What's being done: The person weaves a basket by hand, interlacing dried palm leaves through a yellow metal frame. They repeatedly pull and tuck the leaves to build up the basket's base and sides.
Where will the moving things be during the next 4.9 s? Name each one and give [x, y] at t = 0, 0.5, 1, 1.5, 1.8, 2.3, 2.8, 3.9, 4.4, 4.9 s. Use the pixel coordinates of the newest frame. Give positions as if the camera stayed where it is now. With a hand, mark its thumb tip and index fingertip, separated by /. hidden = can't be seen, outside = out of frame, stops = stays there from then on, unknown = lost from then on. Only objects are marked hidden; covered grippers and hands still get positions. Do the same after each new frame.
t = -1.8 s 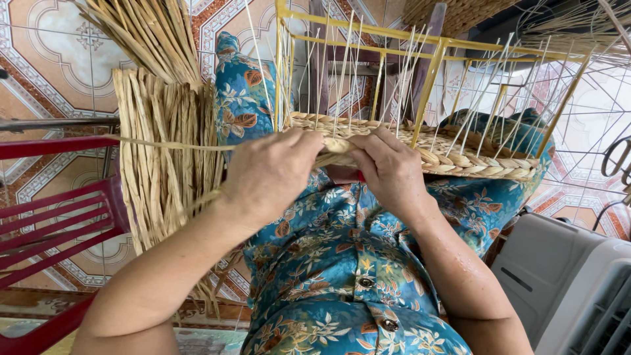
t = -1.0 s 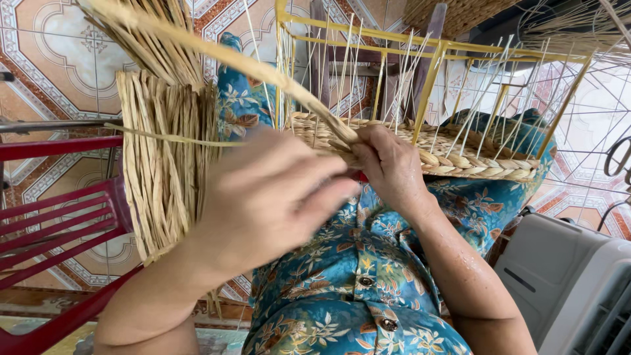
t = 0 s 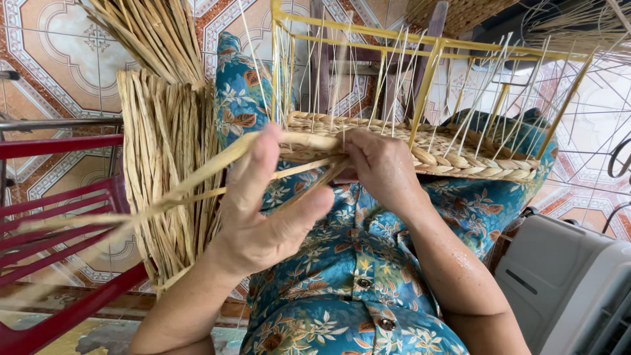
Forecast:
dried palm leaf weaving strands: [251, 143] [251, 155] [283, 147] [278, 80] [256, 125] [233, 133] [233, 111] [261, 179] [230, 160] [261, 91]
left hand: [326, 192]/[320, 173] [329, 188]/[322, 153] [297, 158]/[292, 141] [329, 135]/[323, 145] [327, 127]/[332, 133] [310, 175]/[309, 155] [334, 154]/[321, 127] [209, 211]/[239, 163] [295, 175]/[311, 156] [322, 145]/[318, 148]
right hand: [347, 145]/[342, 142] [351, 137]/[357, 129] [334, 152]/[334, 139] [347, 141]/[350, 134] [349, 137]/[344, 133] [335, 139]/[332, 129] [336, 144]/[330, 133] [334, 143]/[338, 139] [363, 129]/[362, 120] [330, 141]/[333, 132]

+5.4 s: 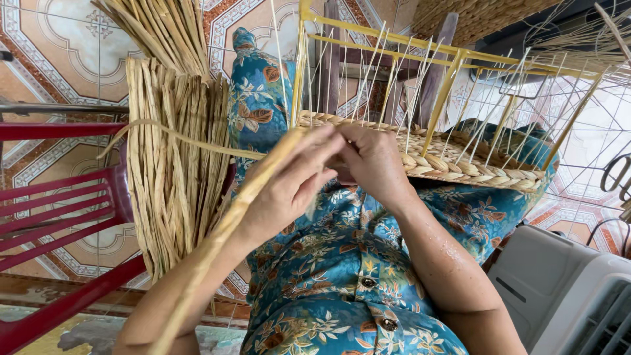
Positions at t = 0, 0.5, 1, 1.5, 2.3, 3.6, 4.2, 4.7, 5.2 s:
dried palm leaf weaving strands: [261, 176] [224, 163] [194, 91] [293, 62] [270, 148] [307, 85] [292, 74] [259, 130] [211, 135]
left hand: [326, 173]/[324, 147] [311, 178]/[294, 143] [295, 156]/[296, 148] [310, 104]/[311, 124] [264, 149]/[260, 145] [283, 124]/[286, 119] [282, 103]/[291, 95] [234, 95]/[241, 99] [122, 105]/[161, 109]
right hand: [337, 141]/[328, 137] [336, 133]/[337, 127] [314, 145]/[316, 134] [330, 132]/[330, 124] [316, 138]/[318, 128] [313, 131]/[324, 111] [292, 125]/[286, 119] [339, 343]/outside [326, 353]/outside

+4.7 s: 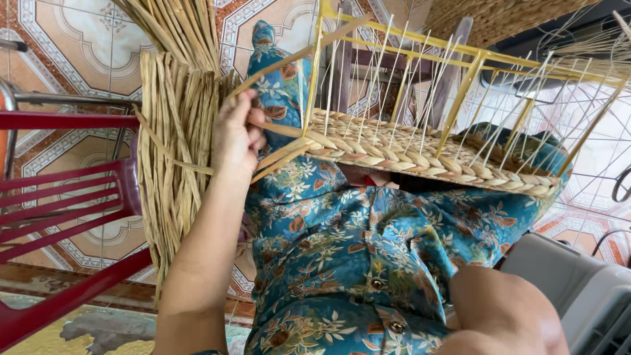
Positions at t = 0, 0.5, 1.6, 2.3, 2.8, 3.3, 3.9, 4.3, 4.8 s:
woven basket with yellow metal frame: [444, 122] [427, 121] [448, 118] [497, 142] [441, 138] [456, 147] [441, 140] [432, 138] [451, 143]
dried palm leaf weaving strands: [271, 128] [223, 132] [264, 134] [443, 243] [440, 216] [481, 216] [452, 127] [457, 81] [382, 196]
left hand: [248, 93]/[254, 96] [138, 99]/[175, 105] [294, 127]/[299, 122] [323, 113]/[332, 51] [359, 172]/[347, 121] [480, 221]/[500, 207] [503, 234]/[484, 236] [541, 213]/[509, 213] [481, 218]/[513, 204]
right hand: [353, 345]/outside [338, 354]/outside [293, 123]/[304, 110] outside [524, 216]/[540, 198] [512, 222]/[534, 204] [519, 212]/[531, 214] [523, 210]/[531, 208] [519, 225]/[526, 209]

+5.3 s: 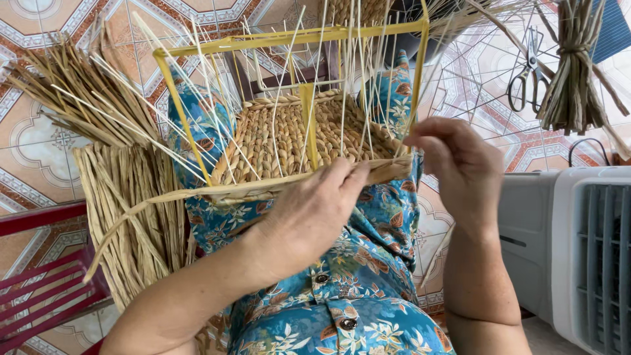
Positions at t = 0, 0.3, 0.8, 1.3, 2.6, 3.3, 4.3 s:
dried palm leaf weaving strands: [271, 183] [196, 164] [264, 185] [331, 184] [308, 77] [234, 178] [222, 192]
left hand: [338, 194]/[360, 161] [343, 165]/[331, 145] [378, 149]/[370, 151] [326, 163]/[317, 157] [358, 155]/[353, 160] [330, 193]/[319, 162] [335, 164]/[342, 160]
right hand: [425, 134]/[420, 123] [375, 166]/[377, 147] [391, 152]/[388, 147] [381, 151]/[384, 148] [377, 161]/[380, 149] [368, 156]/[368, 152] [356, 165]/[357, 159]

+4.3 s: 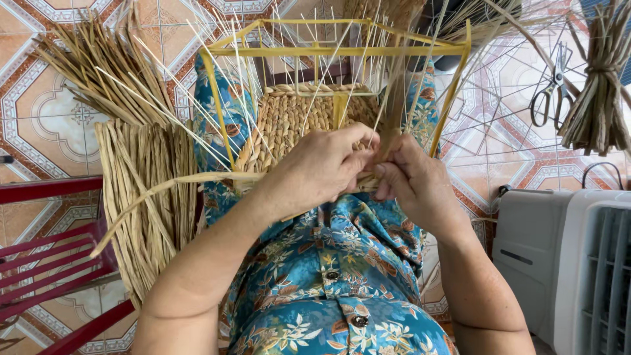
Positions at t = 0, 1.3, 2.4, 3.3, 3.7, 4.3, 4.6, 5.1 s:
woven basket with yellow metal frame: [333, 116] [335, 116] [338, 118] [334, 110] [340, 107] [344, 107] [341, 107] [345, 110]
dried palm leaf weaving strands: [246, 177] [211, 183] [365, 102] [316, 133] [253, 175] [223, 167] [208, 179] [224, 191]
left hand: [361, 159]/[367, 156] [321, 189]/[320, 180] [322, 155]/[328, 144] [283, 201]/[298, 191] [150, 195]/[134, 216] [345, 217]/[349, 145] [295, 186]/[308, 164] [330, 158]/[326, 170]
right hand: [380, 162]/[382, 157] [355, 171]/[356, 156] [348, 166]/[343, 160] [342, 191]/[345, 156] [351, 183]/[354, 155] [396, 171]/[405, 136] [363, 185]/[357, 164] [350, 165]/[350, 155]

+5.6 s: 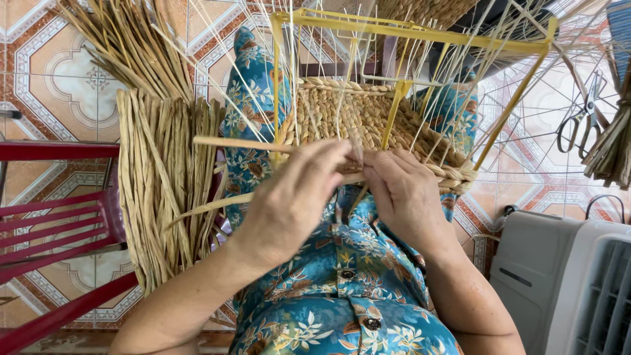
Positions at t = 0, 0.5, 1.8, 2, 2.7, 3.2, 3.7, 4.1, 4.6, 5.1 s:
dried palm leaf weaving strands: [266, 147] [259, 163] [239, 161] [242, 158] [236, 140] [235, 174] [196, 211] [173, 148] [346, 79] [284, 172]
left hand: [339, 179]/[335, 155] [352, 182]/[340, 172] [322, 168]/[311, 157] [341, 213]/[325, 163] [326, 180]/[304, 166] [349, 190]/[354, 181] [316, 202]/[313, 153] [283, 157]/[288, 150] [325, 145]/[321, 154] [272, 177]/[256, 170]
right hand: [369, 169]/[363, 155] [404, 147]/[407, 142] [356, 163]/[357, 157] [358, 160]/[359, 153] [339, 160]/[338, 148] [342, 168]/[337, 152] [336, 153]/[337, 145] [314, 174]/[311, 154] [341, 144]/[340, 139] [317, 153]/[319, 143]

